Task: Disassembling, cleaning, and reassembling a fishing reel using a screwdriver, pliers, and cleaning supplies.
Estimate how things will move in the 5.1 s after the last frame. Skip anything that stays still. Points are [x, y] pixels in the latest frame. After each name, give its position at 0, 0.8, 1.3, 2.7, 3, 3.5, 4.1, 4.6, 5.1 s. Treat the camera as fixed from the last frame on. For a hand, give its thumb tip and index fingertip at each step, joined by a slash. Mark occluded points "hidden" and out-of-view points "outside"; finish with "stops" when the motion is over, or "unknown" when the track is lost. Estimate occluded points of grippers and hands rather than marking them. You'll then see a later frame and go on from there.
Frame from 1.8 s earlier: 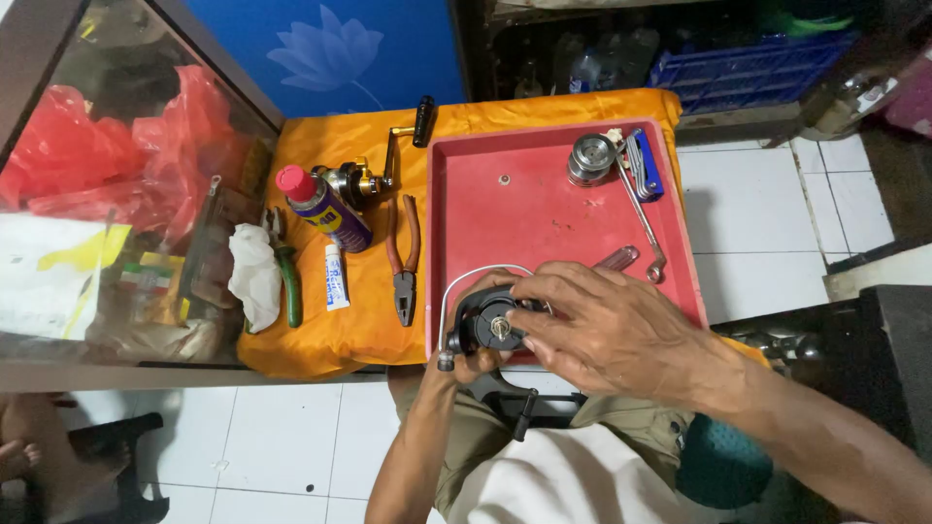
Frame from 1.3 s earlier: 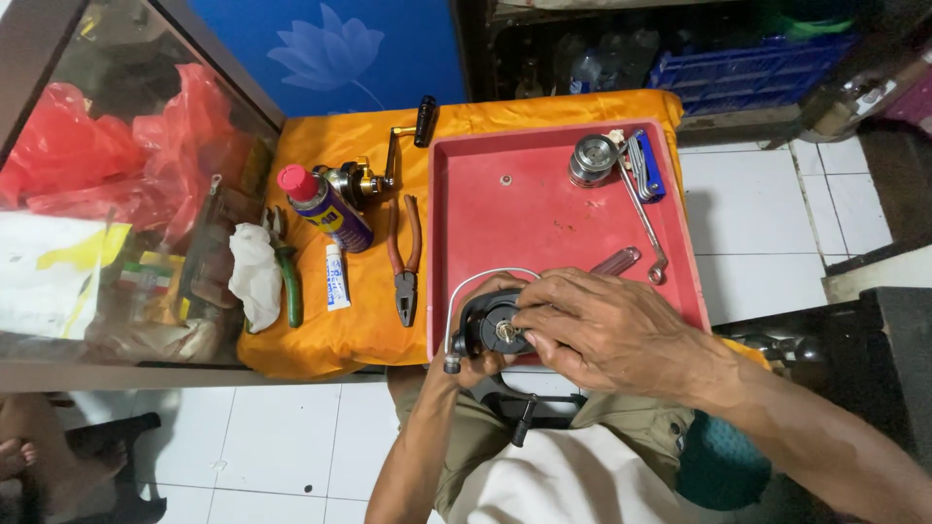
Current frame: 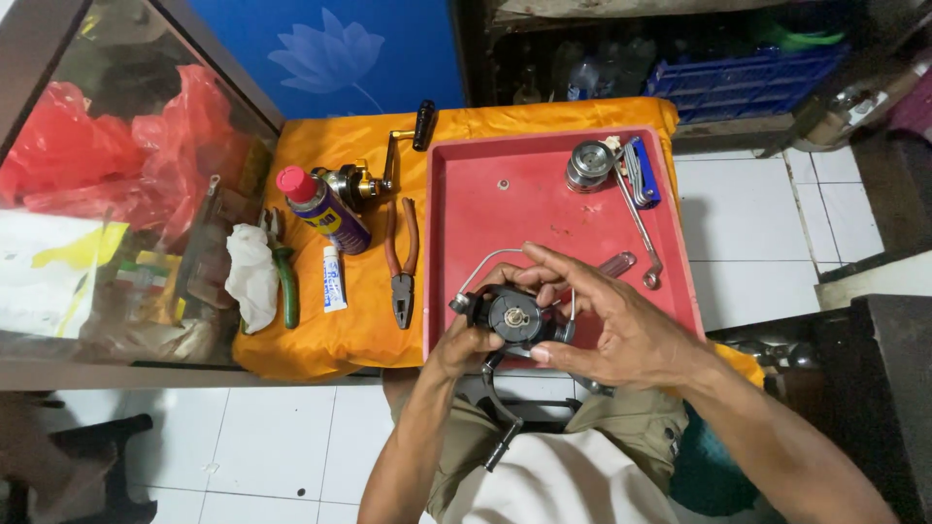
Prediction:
black spinning fishing reel: [513, 316] [508, 325] [502, 324] [411, 337] [419, 334] [486, 321] [502, 307] stops
left hand: [502, 343]/[537, 274] [524, 339]/[531, 284] [497, 344]/[494, 315] [410, 358]/[431, 325] [422, 351]/[441, 332] [495, 348]/[492, 340] [528, 318]/[528, 312] [522, 309]/[525, 306] [516, 300]/[519, 290]
right hand: [536, 355]/[528, 246] [532, 361]/[529, 263] [527, 358]/[527, 278] [619, 287]/[613, 266] [608, 305]/[605, 298] [585, 304]/[590, 301] [519, 301]/[510, 295] [522, 308]/[509, 303] [520, 316]/[506, 308]

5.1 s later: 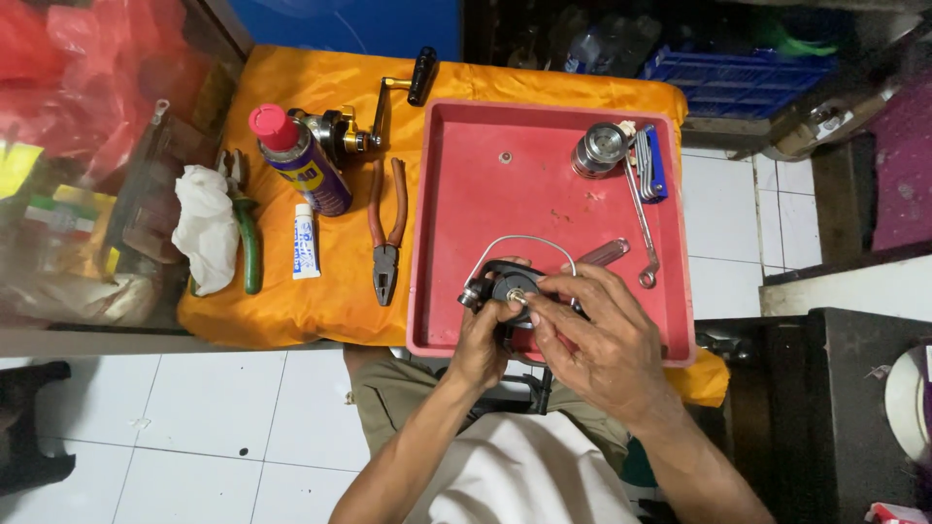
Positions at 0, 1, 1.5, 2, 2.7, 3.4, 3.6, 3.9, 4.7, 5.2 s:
black spinning fishing reel: [510, 290] [515, 291] [514, 291] [509, 296] [469, 292] [506, 284] [510, 287] [513, 289] stops
screwdriver with clear red handle: [597, 258] [597, 258] [597, 258] [597, 258] [592, 262] [643, 303] [629, 308] [627, 306] [619, 316] [632, 315]
left hand: [522, 287]/[524, 275] [512, 280]/[515, 277] [509, 279]/[512, 273] [489, 282]/[505, 270] [452, 283]/[464, 264] [492, 279]/[509, 268] [500, 282]/[517, 262] stops
right hand: [541, 310]/[526, 301] [543, 322]/[532, 311] [546, 318]/[530, 310] [673, 282]/[678, 251] [560, 267]/[578, 254] [611, 317]/[674, 245] [595, 321]/[660, 255] [597, 321]/[657, 255] [591, 330]/[648, 260] [600, 322]/[775, 328]

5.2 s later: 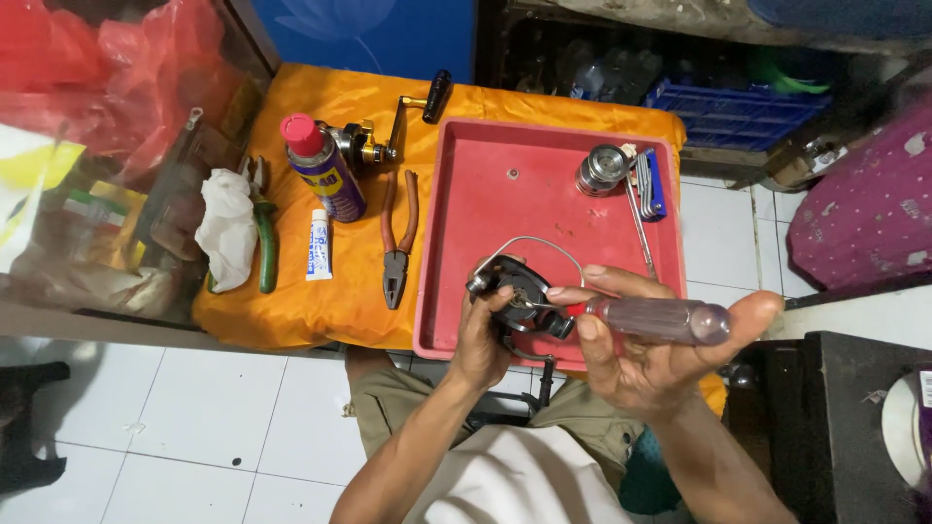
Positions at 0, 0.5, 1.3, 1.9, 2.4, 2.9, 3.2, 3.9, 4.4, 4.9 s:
black spinning fishing reel: [520, 295] [520, 295] [520, 295] [519, 294] [515, 292] [514, 292] [516, 293] [518, 291] [475, 290] [488, 295]
screwdriver with clear red handle: [626, 316] [603, 319] [595, 324] [602, 323] [594, 314] [593, 317] [596, 311] [618, 307] [712, 290] [674, 288]
left hand: [507, 290]/[515, 267] [506, 289]/[504, 263] [507, 285]/[500, 269] [505, 285]/[506, 265] [503, 282]/[509, 259] [502, 281]/[510, 263] [506, 282]/[515, 262] [504, 284]/[509, 263] [457, 275]/[468, 257] [471, 284]/[494, 262]
right hand: [597, 325]/[757, 327] [603, 335]/[668, 333] [617, 347]/[695, 344] [630, 343]/[687, 342] [635, 337]/[670, 329] [644, 355]/[660, 319] [653, 339]/[680, 318] [600, 316]/[700, 319] [683, 270]/[703, 221] [631, 242]/[644, 207]

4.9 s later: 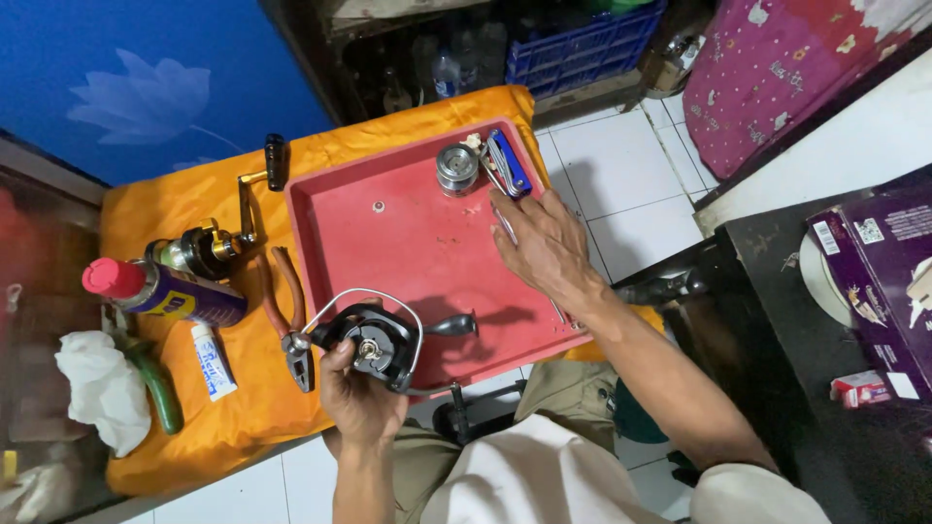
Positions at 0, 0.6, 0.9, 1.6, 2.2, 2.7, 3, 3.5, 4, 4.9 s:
black spinning fishing reel: [373, 344] [380, 347] [398, 337] [436, 282] [467, 260] [466, 270] [471, 273] [442, 304] [476, 283] [435, 332]
left hand: [348, 343]/[369, 308] [356, 346]/[378, 310] [378, 325]/[389, 313] [418, 338]/[423, 301] [421, 348]/[407, 380] [414, 331]/[401, 336] [411, 327]/[399, 332] [319, 264]/[324, 297] [415, 356]/[397, 395] [263, 286]/[267, 350]
right hand: [500, 228]/[496, 191] [507, 238]/[518, 213] [470, 268]/[463, 245] [522, 368]/[529, 380] [515, 350]/[523, 383] [552, 388]/[545, 409] [557, 410]/[548, 414] [511, 462]/[516, 444] [509, 426]/[516, 428] [457, 429]/[470, 375]

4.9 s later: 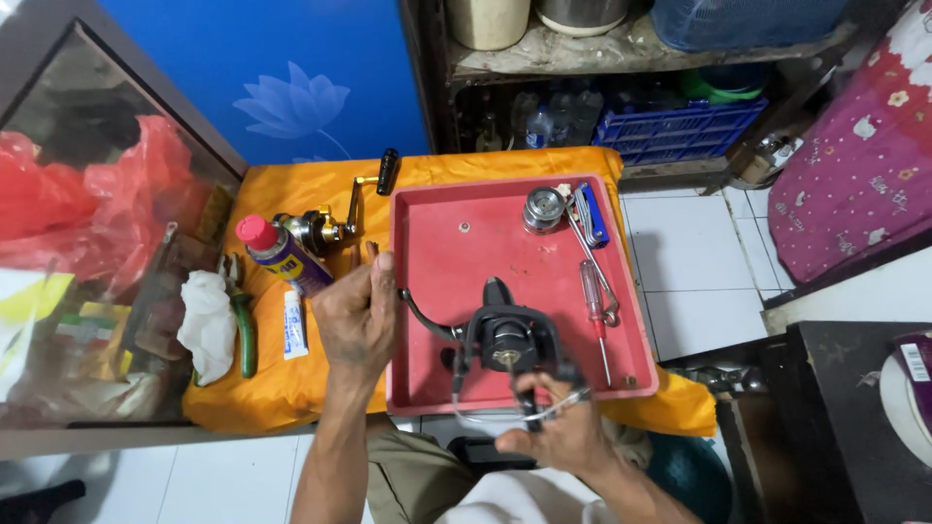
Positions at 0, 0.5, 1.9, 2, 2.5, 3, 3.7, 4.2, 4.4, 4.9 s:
black spinning fishing reel: [505, 344] [523, 316] [525, 314] [531, 318] [523, 302] [511, 314] [531, 306] [542, 327] [572, 299] [561, 299]
left hand: [386, 262]/[369, 317] [424, 253]/[409, 301] [448, 291]/[411, 329] [440, 269]/[414, 309] [468, 381]/[467, 406] [425, 314]/[405, 361] [455, 357]/[453, 387] [441, 291]/[428, 323] [488, 337]/[473, 362] [474, 363]/[482, 370]
right hand: [501, 442]/[520, 397] [533, 420]/[545, 445] [550, 429]/[550, 435] [558, 434]/[570, 444] [569, 413]/[566, 409] [542, 433]/[530, 434] [556, 405]/[562, 424] [557, 448]/[569, 458] [585, 402]/[595, 432] [576, 404]/[582, 427]

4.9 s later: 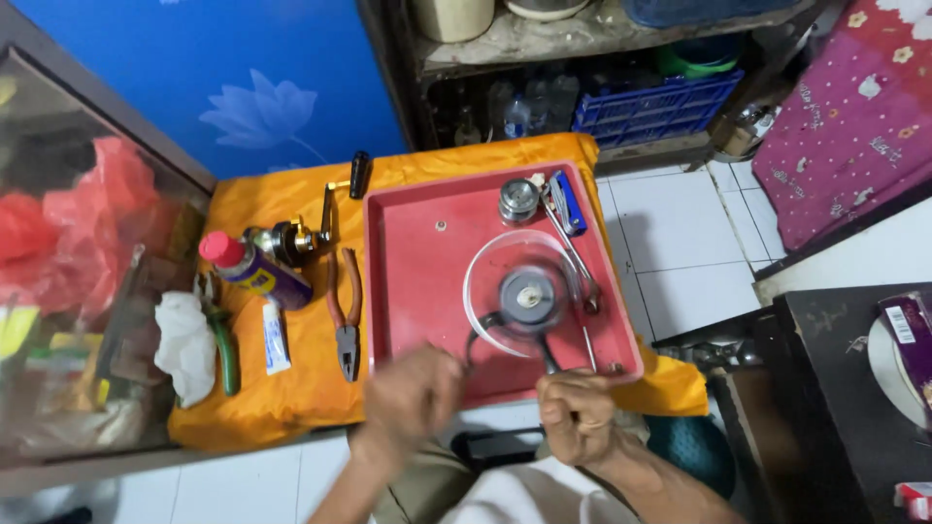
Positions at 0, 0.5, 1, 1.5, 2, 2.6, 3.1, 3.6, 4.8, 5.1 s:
black spinning fishing reel: [529, 298] [519, 318] [514, 323] [528, 309] [537, 299] [531, 294] [520, 300] [513, 310] [512, 325] [503, 344]
left hand: [445, 370]/[456, 376] [426, 308]/[415, 313] [424, 297]/[412, 299] [430, 296]/[419, 295] [447, 335]/[444, 337] [460, 365]/[447, 366] [437, 334]/[439, 339] [424, 313]/[418, 297] [447, 399]/[434, 405] [454, 387]/[487, 282]
right hand: [547, 405]/[558, 426] [540, 423]/[560, 450] [545, 435]/[559, 456] [560, 430]/[565, 445] [569, 418]/[570, 435] [545, 395]/[562, 418] [541, 398]/[556, 422] [532, 421]/[551, 437] [530, 446]/[537, 454] [529, 481]/[529, 474]

